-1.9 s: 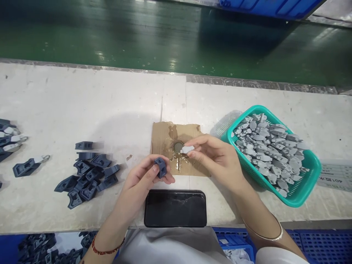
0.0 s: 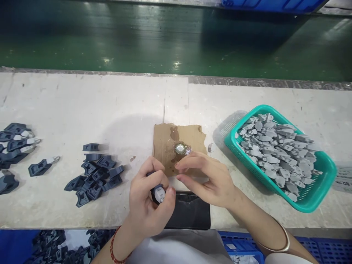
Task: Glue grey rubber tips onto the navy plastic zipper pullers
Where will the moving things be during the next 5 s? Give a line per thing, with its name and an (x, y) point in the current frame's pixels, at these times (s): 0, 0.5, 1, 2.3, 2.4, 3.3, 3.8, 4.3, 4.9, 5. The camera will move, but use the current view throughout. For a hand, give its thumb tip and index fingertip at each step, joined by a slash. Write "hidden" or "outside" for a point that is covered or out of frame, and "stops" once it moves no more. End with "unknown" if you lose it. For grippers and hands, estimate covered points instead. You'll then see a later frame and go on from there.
navy plastic zipper puller: (156, 195) (71, 184) (13, 177) (21, 171) stops
grey rubber tip: (159, 194) (80, 181) (27, 172) (30, 169) stops
navy plastic zipper puller: (91, 147) (91, 147) (91, 147) (100, 163) (134, 169) (166, 167) (162, 171) (167, 171) (163, 169) (164, 170)
grey rubber tip: hidden hidden hidden (210, 143) (208, 141) (179, 149) (186, 151) (183, 170) (178, 165) (176, 166)
right hand: (179, 177)/(175, 171) (234, 137)/(229, 137) (238, 139)/(238, 142) (213, 137)/(207, 140) (211, 136)/(203, 139) (182, 150)/(181, 154) (187, 146)/(184, 146) (185, 163)/(180, 165) (180, 160)/(179, 164) (178, 163)/(176, 167)

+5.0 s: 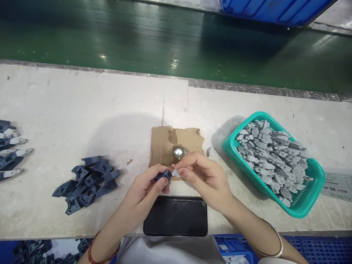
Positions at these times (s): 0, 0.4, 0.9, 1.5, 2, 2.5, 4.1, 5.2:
navy plastic zipper puller: (163, 176) (163, 177) (162, 180) (161, 181) (84, 184) outside (8, 179) (8, 179)
grey rubber tip: (176, 172) (172, 174) (169, 177) (170, 179) hidden hidden (26, 169) (26, 169)
navy plastic zipper puller: hidden hidden hidden hidden hidden hidden (110, 182) (171, 176)
grey rubber tip: hidden hidden hidden hidden hidden (248, 134) (192, 154) (177, 152)
left hand: (166, 176)/(176, 180) (167, 175)/(176, 182) (167, 178)/(168, 191) (168, 180)/(171, 187) unknown
right hand: (178, 169)/(176, 173) (174, 172)/(170, 176) (170, 175)/(168, 179) (169, 175)/(178, 188) (246, 135)/(242, 130) (244, 137)/(246, 135) (191, 152)/(181, 146) (179, 151)/(184, 162)

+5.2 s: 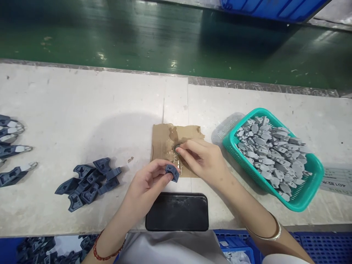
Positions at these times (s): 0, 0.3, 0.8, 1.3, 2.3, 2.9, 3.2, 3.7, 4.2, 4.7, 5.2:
navy plastic zipper puller: (172, 172) (172, 173) (171, 173) (171, 176) (181, 189) (96, 180) (62, 176) (13, 170) (14, 165) stops
grey rubber tip: (178, 149) (178, 149) (182, 162) (177, 167) (182, 172) (105, 164) (73, 161) (27, 156) (32, 156) stops
navy plastic zipper puller: (102, 165) (102, 165) (102, 165) (102, 165) (102, 165) (102, 165) (102, 165) (102, 165) (102, 165) (98, 161) (154, 170)
grey rubber tip: hidden hidden hidden hidden hidden hidden hidden hidden (246, 126) (192, 141) (183, 148)
left hand: (174, 171)/(176, 170) (174, 172)/(177, 171) (173, 170)/(178, 174) (174, 171)/(179, 174) (182, 176)/(191, 176) (162, 171)/(153, 199) (120, 176)/(105, 204) (47, 157)/(20, 158) (97, 164)/(98, 154) (105, 163)/(107, 156) (159, 173)/(156, 162)
right hand: (180, 149)/(184, 159) (180, 148)/(185, 158) (178, 152)/(189, 165) (174, 160)/(183, 171) (174, 185)/(173, 167) (190, 176)/(180, 164) (247, 134)/(241, 132) (241, 136)/(237, 137) (245, 127)/(246, 122) (194, 141)/(191, 138) (185, 149)/(179, 149)

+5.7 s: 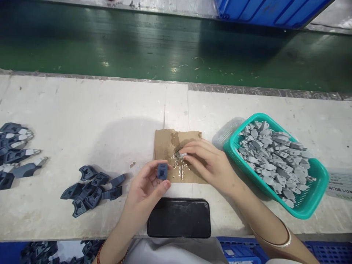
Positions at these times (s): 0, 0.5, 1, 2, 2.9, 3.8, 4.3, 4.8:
navy plastic zipper puller: (162, 172) (163, 176) (160, 177) (165, 177) (166, 176) (167, 177) (142, 192) (20, 176)
grey rubber tip: (183, 155) (187, 156) (189, 158) (180, 170) (179, 172) (181, 174) (147, 196) (88, 181)
left hand: (169, 176)/(168, 164) (162, 174)/(171, 165) (171, 179)/(172, 169) (170, 179)/(166, 176) (169, 179)/(171, 168) (170, 179)/(176, 173) (156, 188)/(152, 201) (50, 165)/(38, 169)
right hand: (185, 156)/(179, 156) (188, 153)/(185, 152) (192, 156)/(187, 153) (179, 167)/(183, 172) (177, 174)/(175, 172) (178, 179)/(178, 178) (246, 139)/(238, 142) (239, 149)/(232, 150)

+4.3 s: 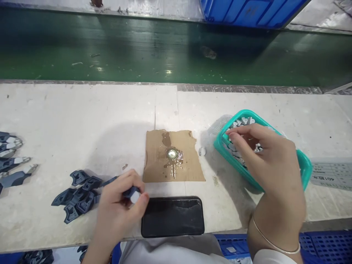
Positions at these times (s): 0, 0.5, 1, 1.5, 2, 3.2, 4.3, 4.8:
navy plastic zipper puller: (130, 193) (7, 185) (14, 187) stops
grey rubber tip: (135, 197) (77, 185) (30, 176) stops
navy plastic zipper puller: (79, 177) (79, 177) (79, 177) (79, 182) (88, 191) (156, 174) (156, 176) (158, 176)
grey rubber tip: hidden hidden (225, 144) (234, 138) (210, 147) (174, 153) (174, 159) (167, 168)
left hand: (146, 188)/(142, 201) (39, 173)/(27, 177) (77, 180)/(80, 170) (91, 180)/(87, 173) (94, 183)/(88, 175) (161, 172)/(164, 171) (163, 175)/(158, 173) (161, 178)/(169, 184)
right hand: (231, 135)/(224, 138) (228, 145)/(222, 147) (226, 145)/(227, 146) (233, 132)/(234, 135) (214, 140)/(202, 141) (175, 155)/(174, 155) (177, 160)/(174, 156) (171, 168)/(169, 166)

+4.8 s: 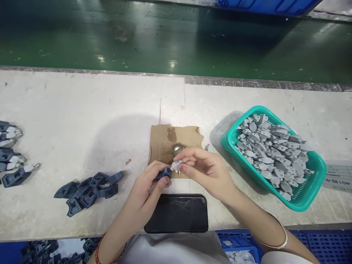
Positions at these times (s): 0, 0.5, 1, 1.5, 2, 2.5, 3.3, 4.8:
navy plastic zipper puller: (164, 174) (164, 173) (166, 178) (166, 185) (138, 199) (81, 185) (9, 167) (9, 167)
grey rubber tip: (177, 166) (174, 168) (175, 174) (176, 183) (145, 198) (91, 180) (25, 158) (25, 158)
navy plastic zipper puller: hidden hidden hidden hidden hidden hidden (83, 193) (165, 172)
grey rubber tip: hidden hidden hidden hidden hidden (253, 129) (192, 146) (177, 162)
left hand: (167, 175)/(174, 181) (167, 174)/(175, 177) (169, 178)/(174, 186) (172, 182)/(172, 195) (155, 189)/(148, 207) unknown
right hand: (178, 166)/(175, 163) (174, 169)/(170, 166) (177, 175)/(177, 177) (174, 176)/(185, 191) (239, 138)/(236, 143) (253, 137)/(253, 136) (191, 149)/(188, 144) (178, 162)/(175, 159)

